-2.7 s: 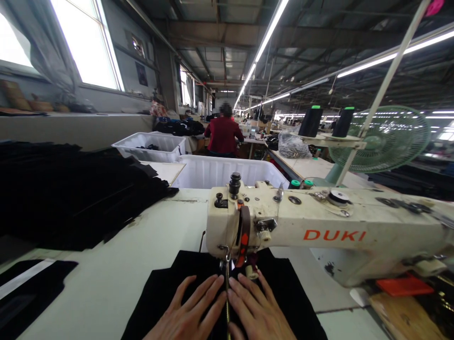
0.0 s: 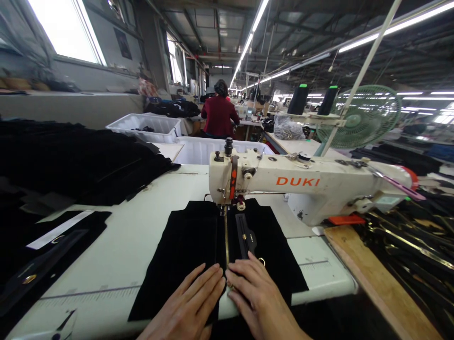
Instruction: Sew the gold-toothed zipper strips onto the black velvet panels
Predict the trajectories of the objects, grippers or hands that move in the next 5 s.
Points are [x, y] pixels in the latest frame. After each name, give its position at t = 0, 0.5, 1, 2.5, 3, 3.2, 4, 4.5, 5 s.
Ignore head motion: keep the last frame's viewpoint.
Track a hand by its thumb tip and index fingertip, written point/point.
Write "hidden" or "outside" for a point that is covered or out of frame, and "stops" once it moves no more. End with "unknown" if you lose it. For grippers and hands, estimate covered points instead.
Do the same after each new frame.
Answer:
black velvet panel pair with gold zipper: [223, 257] [222, 234] [220, 217] [203, 203] [202, 200] [203, 199] [202, 201] [202, 195] [199, 194]

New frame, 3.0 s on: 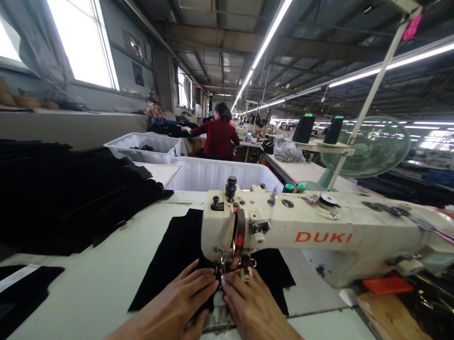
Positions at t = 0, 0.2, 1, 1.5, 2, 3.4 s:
black velvet panel pair with gold zipper: [193, 257] [194, 254] [193, 256] [194, 247] [190, 247] [190, 189]
left hand: [199, 308]/[228, 283] [202, 303]/[227, 284] [209, 297]/[224, 283] [205, 293]/[224, 274] [207, 295]/[221, 274] [196, 239]/[195, 223]
right hand: [228, 292]/[217, 283] [227, 283]/[220, 282] [224, 278]/[222, 283] [224, 279]/[218, 278] [236, 272]/[235, 280] unknown

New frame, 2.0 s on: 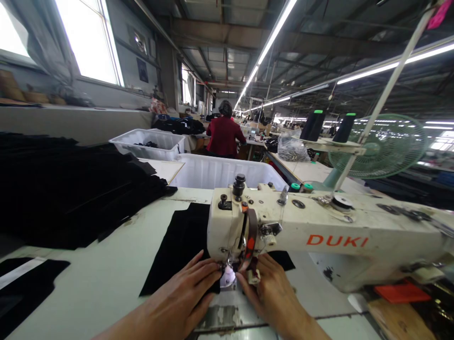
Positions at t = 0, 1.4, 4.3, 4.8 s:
black velvet panel pair with gold zipper: [195, 246] [195, 186] hidden hidden
left hand: [212, 294]/[227, 274] [201, 237]/[200, 220] outside unknown

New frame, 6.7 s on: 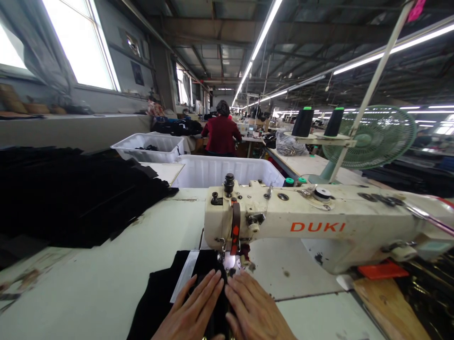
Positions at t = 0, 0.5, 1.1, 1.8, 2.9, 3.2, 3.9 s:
black velvet panel with leather trim and white label: [181, 302] [180, 299] [182, 294] [180, 282] outside outside outside
gold-toothed zipper strip: [230, 316] [229, 310] [229, 306] [228, 300] outside [275, 327] outside
left hand: [222, 329]/[229, 285] [219, 327]/[228, 278] [213, 322]/[228, 277] [210, 308]/[225, 267] outside [176, 331]/[191, 309] outside
right hand: [226, 312]/[223, 287] [221, 312]/[224, 288] [223, 316]/[225, 284] [223, 297]/[223, 268] outside [291, 330]/[272, 326] outside

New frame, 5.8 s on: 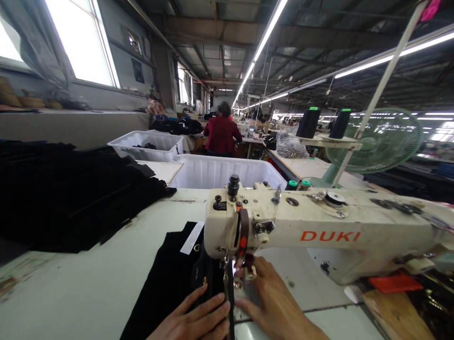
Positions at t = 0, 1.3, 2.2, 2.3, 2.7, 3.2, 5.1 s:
black velvet panel with leather trim and white label: [179, 285] [176, 319] [178, 294] [180, 285] [182, 265] [184, 255] hidden
gold-toothed zipper strip: [228, 291] [228, 328] [230, 310] [228, 301] [225, 288] [225, 278] hidden
left hand: outside/[236, 328] outside outside/[240, 331] outside/[238, 317] outside/[236, 288] [219, 334]/[235, 280] [78, 220]/[77, 212]
right hand: [241, 293]/[236, 275] [230, 271]/[234, 263] [239, 301]/[223, 287] [238, 296]/[224, 277] stops

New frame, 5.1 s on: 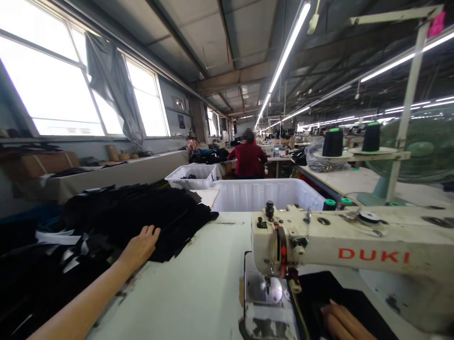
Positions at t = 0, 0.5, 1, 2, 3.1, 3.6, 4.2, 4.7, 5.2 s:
black velvet panel with leather trim and white label: hidden outside outside [327, 325] [327, 327] [330, 328] [328, 322] [323, 310] [323, 309]
gold-toothed zipper strip: hidden [278, 323] [282, 335] [279, 329] [279, 323] [279, 323] [278, 320] [278, 313] [278, 314]
plain black velvet panel: [167, 222] [212, 304] [235, 322] [233, 315] [237, 311] [237, 308] [236, 306] [236, 299] [237, 299]
left hand: [164, 237]/[163, 232] [227, 338]/outside outside/[279, 319] outside/[278, 310] outside/[281, 317] unknown

